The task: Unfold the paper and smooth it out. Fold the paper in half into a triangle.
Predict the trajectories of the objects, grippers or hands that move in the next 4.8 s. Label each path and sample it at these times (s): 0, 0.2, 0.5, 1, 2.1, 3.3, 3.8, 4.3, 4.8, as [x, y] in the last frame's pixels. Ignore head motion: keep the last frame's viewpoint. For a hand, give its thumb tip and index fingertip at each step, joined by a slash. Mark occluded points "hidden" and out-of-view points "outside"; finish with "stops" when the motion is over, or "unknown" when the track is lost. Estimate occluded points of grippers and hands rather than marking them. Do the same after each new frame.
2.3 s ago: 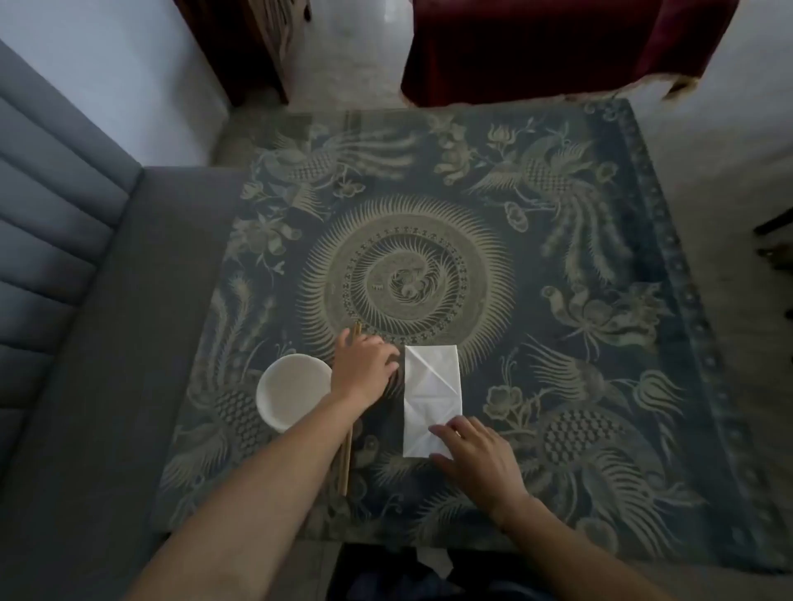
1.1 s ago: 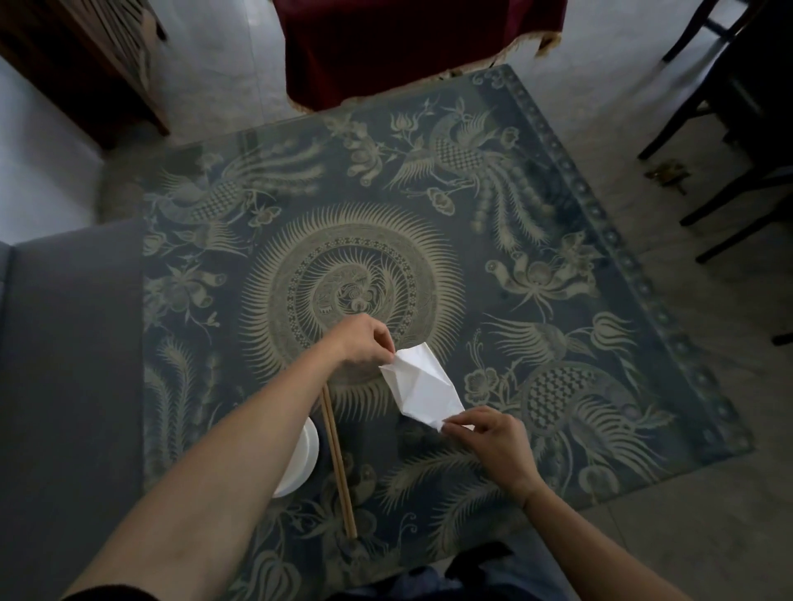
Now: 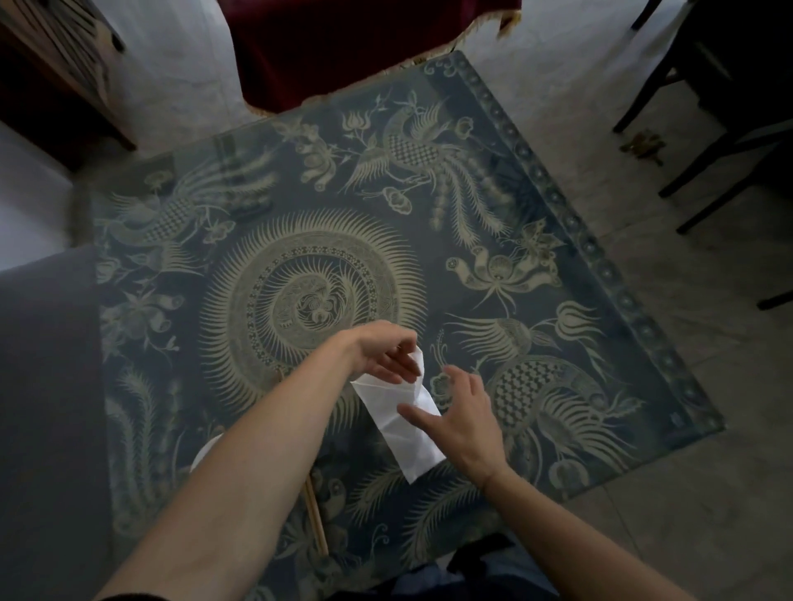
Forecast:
white paper napkin: [401, 415] [407, 410] [433, 395] [445, 385] [440, 392] stops
left hand: [412, 350]/[415, 356] [425, 339]/[429, 344] [438, 324]/[438, 326] [439, 412]/[422, 374] [430, 437]/[390, 370] [380, 358]/[373, 359] [390, 398]/[389, 390] [396, 486]/[402, 446] [417, 476]/[427, 425]
right hand: [402, 407]/[440, 370] [425, 402]/[442, 377] [489, 386]/[492, 400] [477, 394]/[491, 359] [462, 416]/[463, 352] [455, 329]/[458, 323] [456, 326]/[458, 324] [457, 338]/[451, 316] [456, 354]/[458, 351]

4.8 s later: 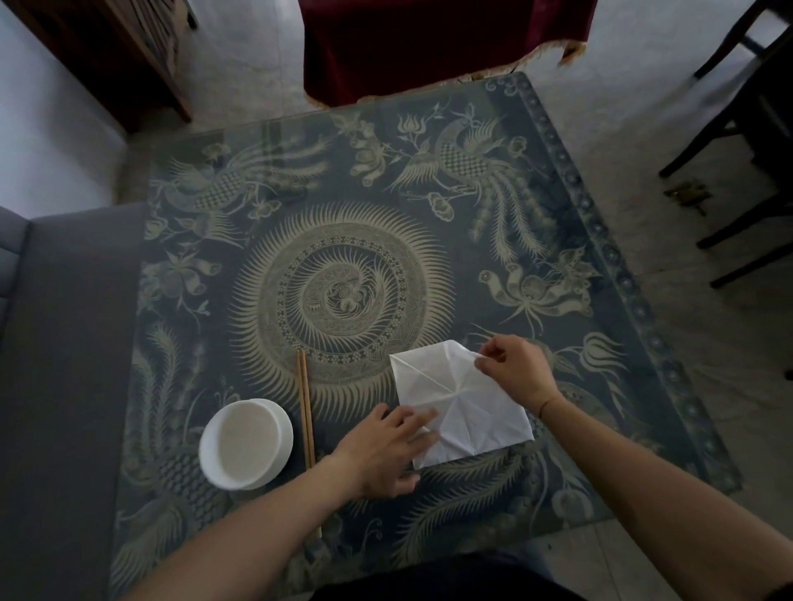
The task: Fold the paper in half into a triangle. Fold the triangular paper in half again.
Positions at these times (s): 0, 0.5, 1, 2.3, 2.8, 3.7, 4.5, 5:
white paper napkin: [457, 399] [457, 407] [434, 413] [433, 417] [439, 420] [433, 422] stops
left hand: [421, 477]/[437, 429] [441, 468]/[463, 417] [408, 465]/[422, 420] [389, 419]/[399, 404] [410, 363]/[413, 353] [400, 352]/[403, 350] [413, 406]/[409, 362] [407, 404]/[406, 359]
right hand: [477, 364]/[480, 361] [481, 379]/[484, 374] [454, 428]/[456, 417] [417, 460]/[433, 447] [499, 430]/[512, 433] [489, 437]/[499, 419] [468, 465]/[491, 423] [480, 478]/[499, 431]

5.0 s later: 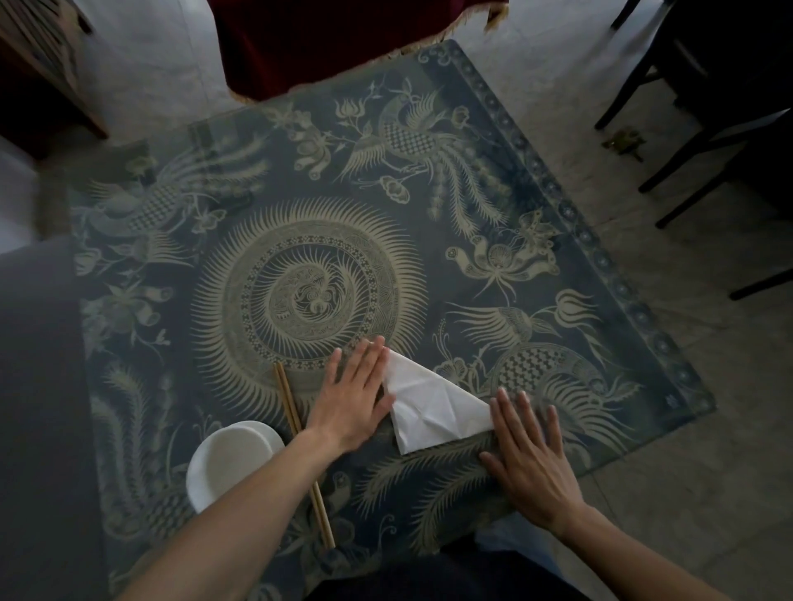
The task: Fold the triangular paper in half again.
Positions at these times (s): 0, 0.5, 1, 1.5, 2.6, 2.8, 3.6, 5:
white paper napkin: [428, 408] [428, 408] [428, 408] [419, 415] [424, 415] [431, 415] [432, 416] [413, 382]
left hand: [398, 396]/[389, 352] [389, 494]/[395, 443] [394, 426]/[392, 387] [400, 385]/[405, 353] [399, 371]/[373, 330] [408, 358]/[408, 322] [415, 356]/[424, 340] [419, 346]/[421, 344]
right hand: [481, 453]/[492, 403] [459, 482]/[450, 431] [462, 434]/[458, 394] [429, 399]/[437, 385] [435, 400]/[440, 403] [444, 401]/[448, 401] [444, 394]/[451, 394] [430, 411]/[425, 370]

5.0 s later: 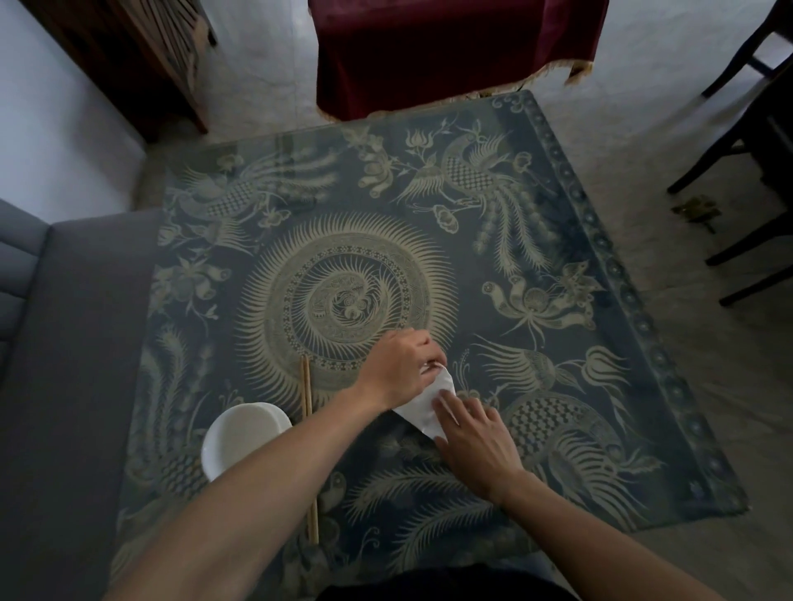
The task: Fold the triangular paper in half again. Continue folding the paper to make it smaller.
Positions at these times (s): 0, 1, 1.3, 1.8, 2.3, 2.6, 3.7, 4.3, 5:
white paper napkin: [425, 403] [435, 413] stops
left hand: [437, 368]/[440, 367] [457, 447]/[461, 433] [472, 465]/[464, 435] [432, 441]/[439, 428] [413, 467]/[417, 417] [413, 466]/[419, 416] [437, 428]/[443, 384] [450, 436]/[458, 388] [396, 457]/[394, 409]
right hand: [435, 435]/[439, 394] [501, 497]/[477, 467] [505, 500]/[474, 465] [495, 476]/[475, 457] [441, 448]/[446, 393] [442, 448]/[448, 397] [452, 477]/[458, 425] [492, 516]/[483, 465] [472, 502]/[465, 450]

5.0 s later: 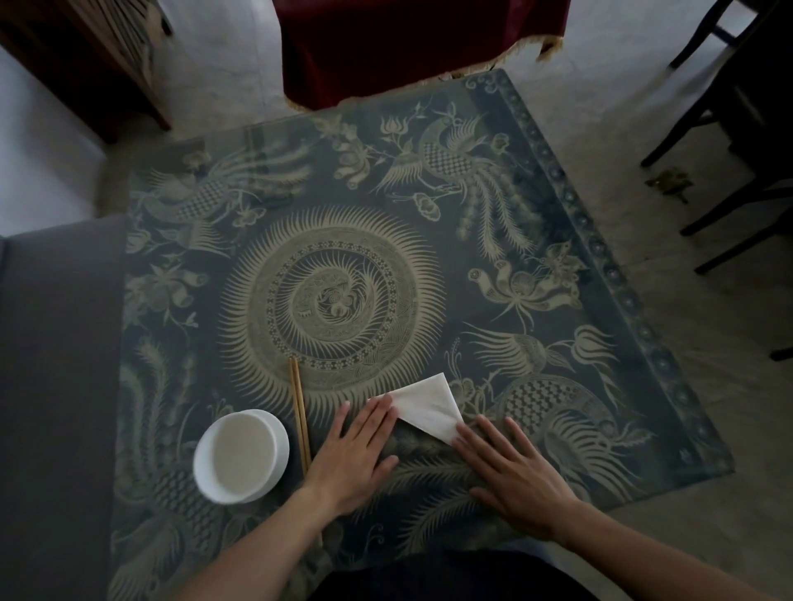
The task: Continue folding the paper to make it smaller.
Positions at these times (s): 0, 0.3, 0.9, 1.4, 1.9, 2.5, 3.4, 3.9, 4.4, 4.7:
white paper napkin: [426, 405] [426, 405] [426, 405] [424, 404] [425, 404] [403, 404] [404, 412] stops
left hand: [393, 451]/[388, 404] [429, 434]/[421, 386] [392, 433]/[378, 393] [394, 401]/[380, 391] [395, 404]/[388, 394] [386, 379]/[385, 376] [397, 444]/[397, 424] [392, 473]/[393, 444] stops
right hand: [472, 489]/[462, 439] [433, 446]/[438, 393] [450, 451]/[454, 400] [444, 449]/[439, 418] [446, 454]/[438, 415] [415, 460]/[409, 418] [431, 459]/[421, 416] [442, 444]/[438, 408] [418, 451]/[409, 404] [418, 454]/[403, 407]

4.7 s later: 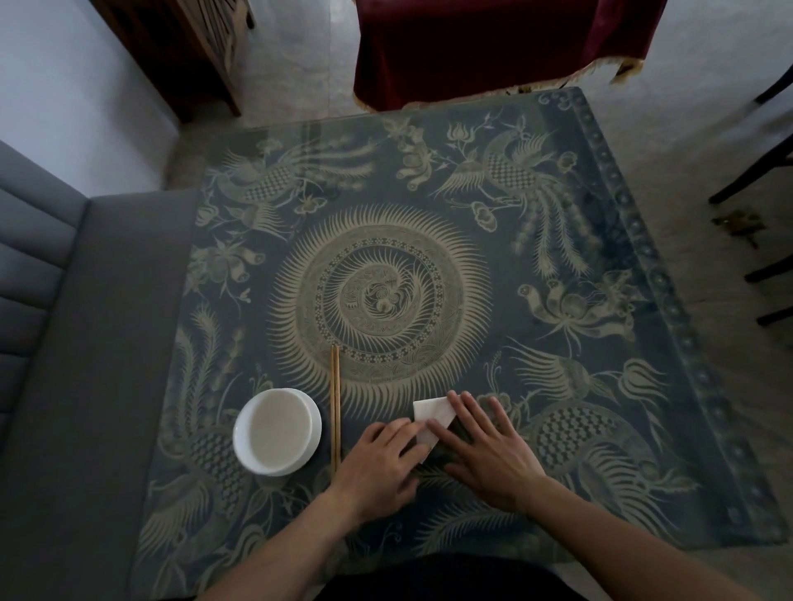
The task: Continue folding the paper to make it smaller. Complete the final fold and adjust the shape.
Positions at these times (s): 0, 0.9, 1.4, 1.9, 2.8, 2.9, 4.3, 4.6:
left hand: [416, 479]/[424, 444] [426, 459]/[427, 410] [437, 455]/[436, 403] [407, 520]/[414, 460] [417, 484]/[428, 430] [412, 488]/[426, 436] [433, 410]/[431, 397] [433, 411]/[427, 402]
right hand: [446, 460]/[436, 411] [445, 466]/[430, 419] [457, 450]/[455, 402] [456, 457]/[455, 404] [464, 465]/[463, 416] [466, 467]/[462, 416] [446, 424]/[463, 398] [446, 422]/[454, 402]

